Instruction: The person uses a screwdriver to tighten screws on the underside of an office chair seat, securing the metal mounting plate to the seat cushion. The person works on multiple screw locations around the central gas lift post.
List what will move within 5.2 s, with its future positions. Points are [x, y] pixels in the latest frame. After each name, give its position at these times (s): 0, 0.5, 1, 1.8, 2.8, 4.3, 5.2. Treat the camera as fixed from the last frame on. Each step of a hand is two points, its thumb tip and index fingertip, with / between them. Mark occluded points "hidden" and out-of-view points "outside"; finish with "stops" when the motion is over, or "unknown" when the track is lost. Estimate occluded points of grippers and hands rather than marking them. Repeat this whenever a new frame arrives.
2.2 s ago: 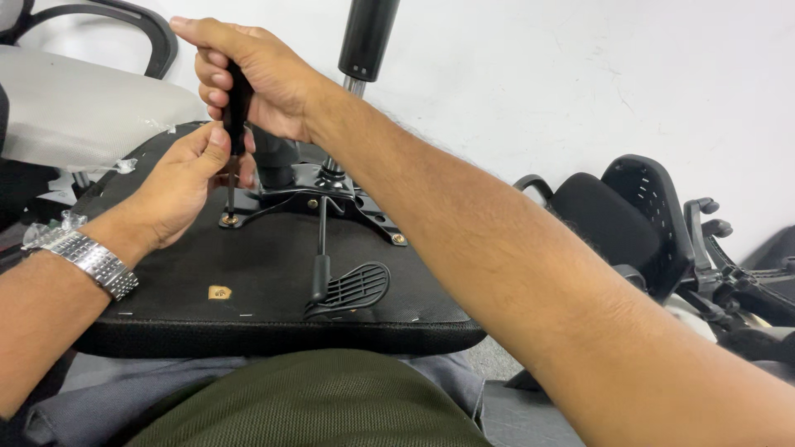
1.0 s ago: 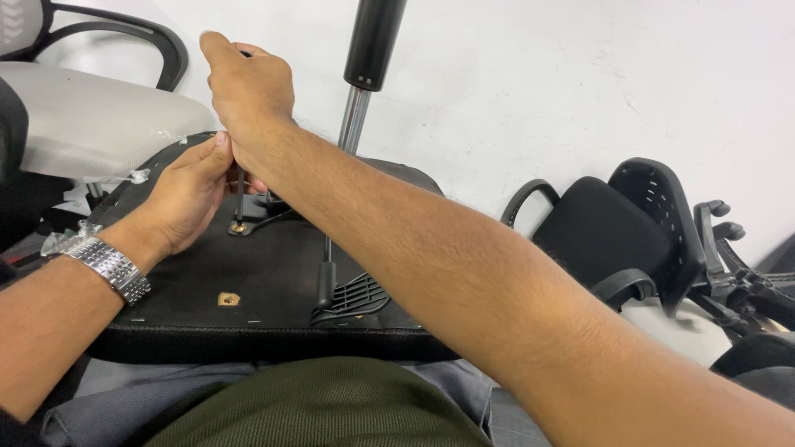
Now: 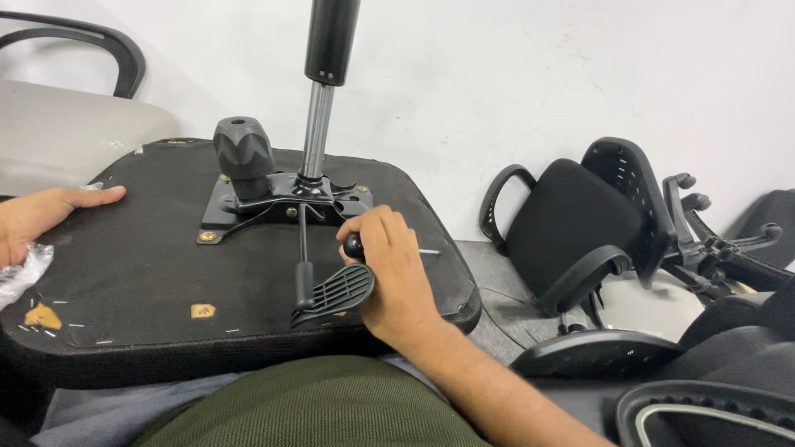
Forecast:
black-handled screwdriver: [373, 248] [389, 213] [528, 122] [397, 249] [236, 129] [230, 135] [237, 139]
black office chair seat with mounting plate and gas lift post: [255, 246] [248, 245] [257, 238] [253, 240] [279, 259] stops
left hand: [123, 193]/[123, 213] [90, 222]/[109, 251] [95, 228]/[82, 239] [85, 181]/[93, 178] [221, 148]/[245, 162] [224, 147]/[247, 157] [236, 152]/[253, 159]
right hand: [345, 249]/[345, 231] [378, 216]/[383, 205] [506, 118]/[523, 103] [361, 251]/[380, 227] [215, 17]/[208, 44] [187, 49]/[184, 54] [203, 56]/[210, 63]

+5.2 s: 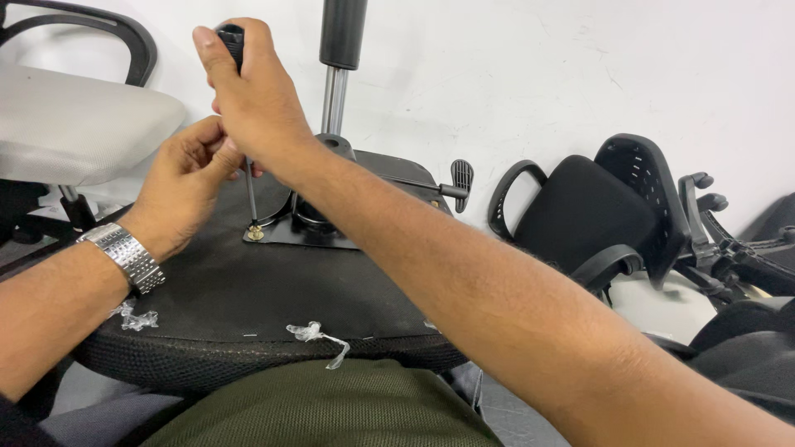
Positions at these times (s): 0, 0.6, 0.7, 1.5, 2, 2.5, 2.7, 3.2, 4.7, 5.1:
left hand: [241, 140]/[258, 147] [248, 142]/[270, 143] [251, 141]/[271, 147] [238, 135]/[262, 153] [246, 136]/[263, 148] [230, 128]/[256, 146] [227, 128]/[254, 150] [241, 132]/[264, 157] stops
right hand: [207, 39]/[216, 47] [217, 52]/[239, 52] [219, 49]/[234, 48] [196, 47]/[194, 36] [201, 35]/[219, 38] [188, 43]/[222, 45] [182, 40]/[192, 38] [186, 50]/[221, 44] [223, 47]/[252, 62] [213, 60]/[248, 69]

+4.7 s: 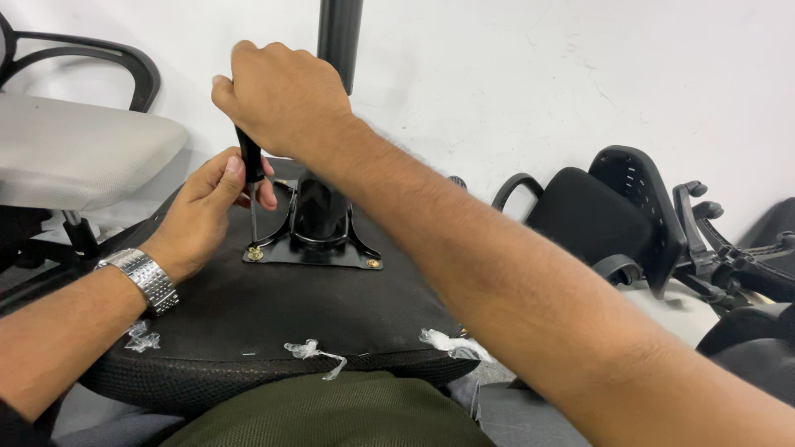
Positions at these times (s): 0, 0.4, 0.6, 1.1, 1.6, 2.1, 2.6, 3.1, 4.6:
left hand: [239, 157]/[270, 179] [242, 162]/[272, 179] [256, 165]/[275, 179] [246, 161]/[267, 173] [240, 157]/[264, 176] [238, 159]/[265, 183] [245, 161]/[271, 184] [236, 156]/[271, 179] [241, 147]/[272, 175]
right hand: [228, 82]/[255, 94] [219, 94]/[251, 101] [236, 84]/[264, 99] [213, 90]/[242, 88] [207, 94]/[221, 96] [203, 88]/[218, 82] [210, 86]/[239, 93] [220, 113]/[215, 86] [233, 103]/[245, 52]

